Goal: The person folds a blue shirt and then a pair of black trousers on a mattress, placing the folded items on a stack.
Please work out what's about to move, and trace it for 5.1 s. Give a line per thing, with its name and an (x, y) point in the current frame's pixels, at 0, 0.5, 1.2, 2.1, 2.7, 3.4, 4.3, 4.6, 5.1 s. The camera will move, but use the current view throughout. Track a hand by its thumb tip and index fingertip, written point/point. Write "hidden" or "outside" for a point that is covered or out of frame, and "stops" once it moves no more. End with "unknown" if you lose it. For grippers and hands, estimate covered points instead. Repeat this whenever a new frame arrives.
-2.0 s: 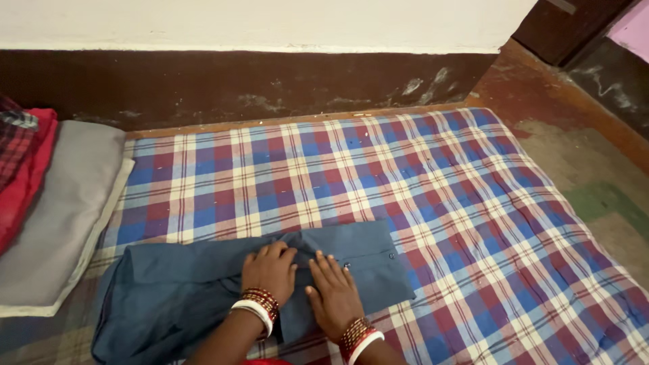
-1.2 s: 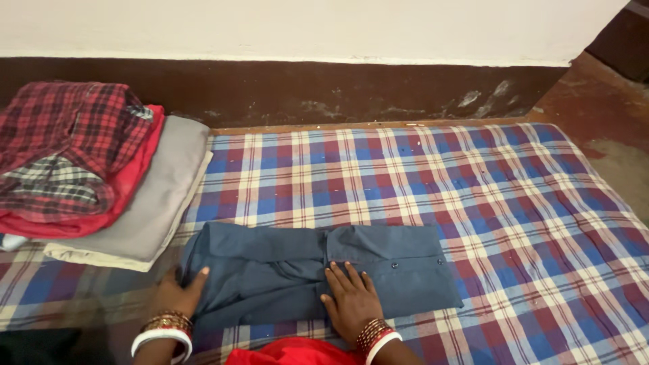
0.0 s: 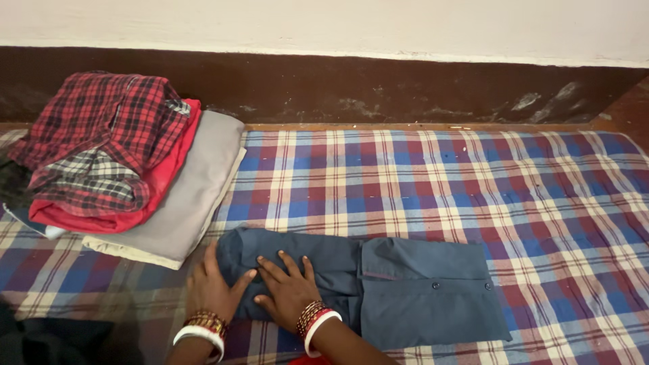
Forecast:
blue shirt: (350, 284) (350, 287) (417, 270) (389, 264) (394, 265) (396, 268) (398, 272) (403, 269) (387, 260)
left hand: (253, 272)/(215, 243) (245, 262)/(238, 263) (378, 220)/(399, 236) (329, 225)/(303, 213) (372, 294)/(367, 291) (343, 274)/(337, 240) (362, 270)/(356, 240) (348, 252)/(350, 242) (317, 223)/(315, 219)
right hand: (257, 301)/(260, 267) (258, 299)/(258, 263) (432, 247)/(423, 228) (427, 315)/(421, 326) (461, 271)/(471, 259) (367, 225)/(363, 213) (374, 216)/(370, 211) (360, 222)/(358, 219) (370, 280)/(368, 272)

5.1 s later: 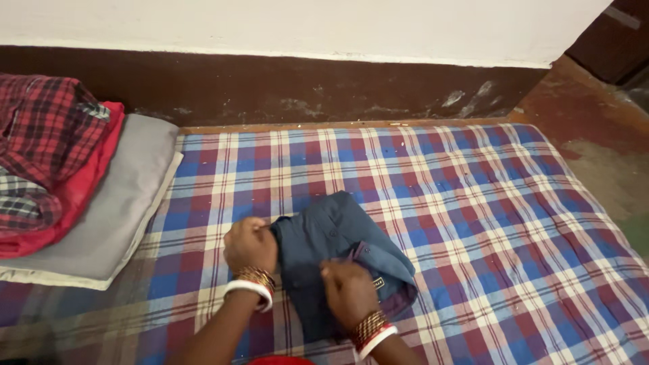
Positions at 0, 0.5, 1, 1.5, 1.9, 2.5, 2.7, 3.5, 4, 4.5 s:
blue shirt: (337, 259) (338, 261) (328, 259) (330, 261) (331, 263) (326, 261) (324, 263) outside outside outside
left hand: (263, 228)/(261, 225) (303, 260)/(272, 244) (285, 247)/(268, 243) (280, 261)/(274, 261) (275, 278)/(267, 266) (314, 271)/(291, 239) (298, 257)/(265, 238) outside/(30, 206) outside (46, 171)/(14, 133)
right hand: (321, 281)/(319, 273) (389, 244)/(398, 237) (374, 276)/(383, 276) (376, 276)/(383, 281) (388, 279)/(389, 278) (351, 269)/(363, 246) (359, 267)/(384, 251) (145, 215)/(150, 212) (71, 142)/(99, 132) (33, 145)/(61, 102)

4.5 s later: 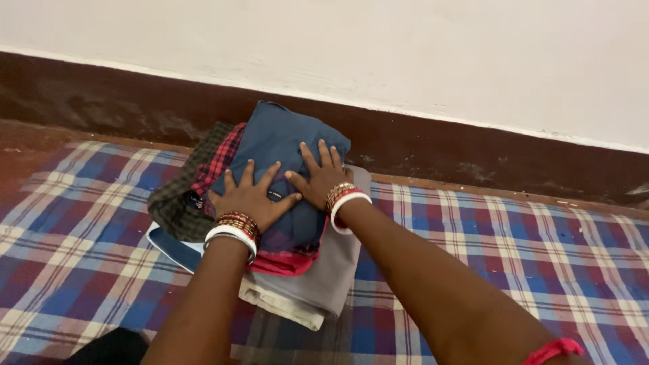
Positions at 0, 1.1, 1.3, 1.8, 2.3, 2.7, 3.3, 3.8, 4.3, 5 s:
black trousers: (110, 350) (110, 350) (110, 350) (110, 350) (110, 350) (94, 351) outside (171, 264) (308, 251) (412, 299)
left hand: (300, 201)/(275, 165) outside/(57, 311) outside outside outside outside outside outside (239, 268)/(231, 246) (438, 269)/(420, 256)
right hand: (287, 177)/(304, 144) outside outside outside outside outside outside (278, 214)/(258, 209) (443, 276)/(430, 278) (547, 314)/(537, 299)

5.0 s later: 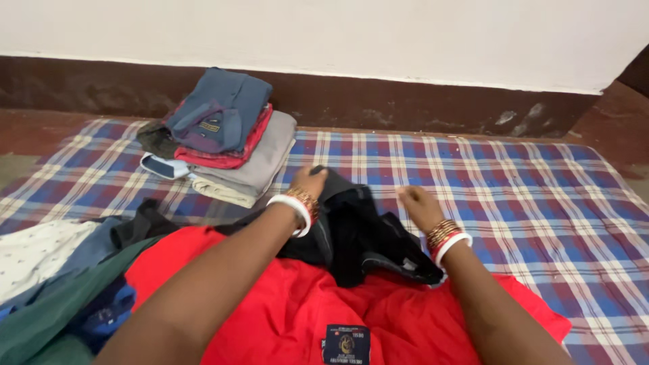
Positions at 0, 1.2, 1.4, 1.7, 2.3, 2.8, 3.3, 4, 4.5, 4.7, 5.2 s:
black trousers: (350, 233) (333, 224) (336, 227) (334, 228) (324, 221) (324, 221) (319, 219) (368, 220) (407, 172) (463, 151) (366, 201)
left hand: (326, 171)/(320, 169) (300, 190)/(323, 205) (306, 195)/(328, 209) (306, 195)/(320, 204) (303, 207)/(302, 209) (298, 206)/(300, 208) (329, 221)/(330, 218) (304, 264)/(297, 247) (348, 135)/(351, 107) (424, 104)/(429, 75) (395, 206)/(368, 185)
right hand: (399, 194)/(401, 192) (361, 200)/(365, 193) (349, 215)/(352, 205) (338, 236)/(344, 210) (344, 241)/(332, 213) (363, 243)/(362, 225) (375, 206)/(375, 192) (434, 198)/(430, 194) (476, 181)/(477, 177) (508, 184)/(523, 177) (421, 199)/(426, 182)

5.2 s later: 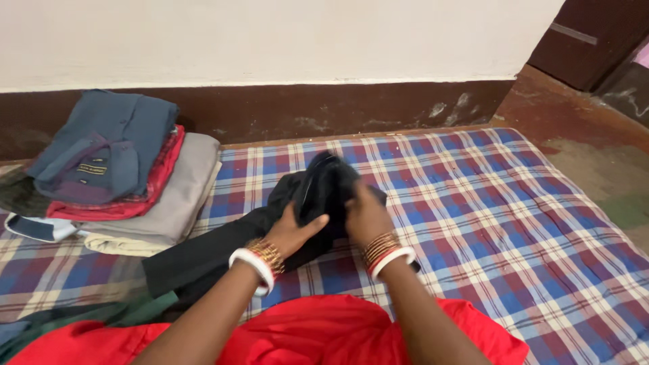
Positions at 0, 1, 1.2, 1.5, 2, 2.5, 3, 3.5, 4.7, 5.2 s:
black trousers: (294, 218) (269, 232) (267, 239) (242, 226) (235, 233) (259, 237) (259, 237) (254, 234) (241, 262) (262, 266)
left hand: (326, 219)/(297, 197) (201, 222)/(217, 224) (229, 236)/(228, 240) (187, 224)/(169, 218) (155, 235)/(114, 222) (249, 266)/(258, 222) (269, 262)/(266, 227) (271, 254)/(263, 224) (215, 317)/(239, 307) (214, 308)/(240, 303)
right hand: (355, 204)/(358, 185) (288, 285)/(256, 259) (279, 300)/(245, 277) (289, 281)/(275, 257) (307, 302)/(297, 279) (301, 239)/(285, 227) (304, 233)/(292, 220) (280, 246)/(272, 221) (236, 207)/(237, 205) (311, 226)/(314, 217)

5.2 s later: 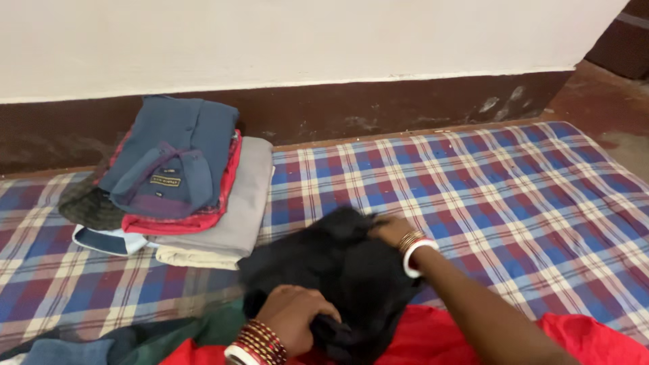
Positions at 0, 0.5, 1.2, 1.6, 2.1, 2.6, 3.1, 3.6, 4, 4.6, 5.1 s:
black trousers: (335, 279) (390, 250) (411, 248) (389, 243) (347, 249) (345, 251) (346, 251) (346, 252) (336, 255) (338, 277) (341, 275)
left hand: (308, 329)/(334, 324) (300, 274)/(310, 250) (340, 292)/(330, 237) (305, 255)/(289, 228) (233, 245)/(205, 228) (231, 246)/(205, 230) (225, 243)/(194, 226) (242, 245)/(226, 225) (364, 277)/(354, 241) (287, 247)/(280, 246) (297, 238)/(286, 247)
right hand: (372, 235)/(373, 224) (472, 205)/(472, 207) (349, 281)/(349, 260) (350, 275)/(352, 258) (398, 279)/(394, 275) (392, 246)/(380, 243) (387, 263)/(391, 258) (429, 234)/(425, 226) (359, 277)/(354, 270) (408, 247)/(402, 236) (449, 208)/(453, 199)

